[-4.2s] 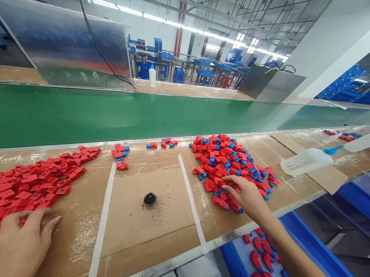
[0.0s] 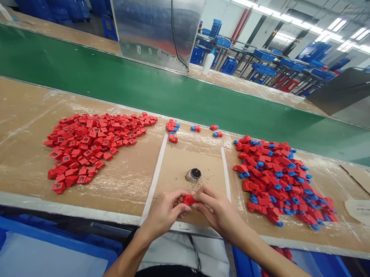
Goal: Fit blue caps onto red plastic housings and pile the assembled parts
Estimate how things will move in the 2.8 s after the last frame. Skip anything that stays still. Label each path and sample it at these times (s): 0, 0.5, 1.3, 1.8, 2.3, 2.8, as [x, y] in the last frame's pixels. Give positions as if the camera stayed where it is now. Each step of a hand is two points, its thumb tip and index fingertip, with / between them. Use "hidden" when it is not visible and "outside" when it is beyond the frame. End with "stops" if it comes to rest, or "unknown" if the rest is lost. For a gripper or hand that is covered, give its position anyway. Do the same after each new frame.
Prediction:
red plastic housing: [187, 200] [232, 177] hidden hidden hidden hidden
red part with blue cap: [193, 201] [250, 176] hidden hidden hidden hidden
red plastic housing: hidden hidden [123, 146] [137, 158] [182, 190] [186, 192]
red part with blue cap: [217, 134] [217, 134] [216, 132] [220, 139] [212, 167] [204, 172]
left hand: [189, 206]/[193, 207] [156, 173]/[150, 162] [128, 144]/[123, 146] [145, 156]/[146, 154] [184, 186]/[188, 186] [190, 197]/[190, 189]
right hand: [197, 202]/[193, 206] [242, 182]/[236, 178] [217, 128]/[217, 127] [219, 139]/[219, 136] [217, 168]/[211, 163] [206, 175]/[202, 171]

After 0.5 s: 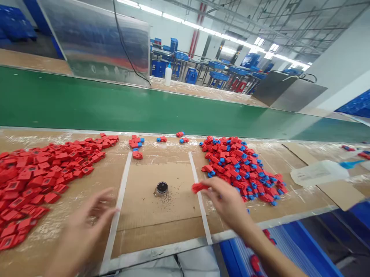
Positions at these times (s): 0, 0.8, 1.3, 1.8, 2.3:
red plastic housing: hidden [75, 184] [91, 195] [147, 218] [154, 217]
red part with blue cap: [184, 141] [182, 142] [188, 147] [178, 182] [169, 191]
left hand: [116, 207]/[111, 195] [81, 181]/[76, 184] [99, 192]/[104, 186] [147, 213]/[155, 210] [157, 223]/[159, 212]
right hand: [204, 190]/[199, 187] [182, 139]/[182, 138] [186, 149]/[187, 146] [181, 182]/[176, 178] [171, 193]/[166, 190]

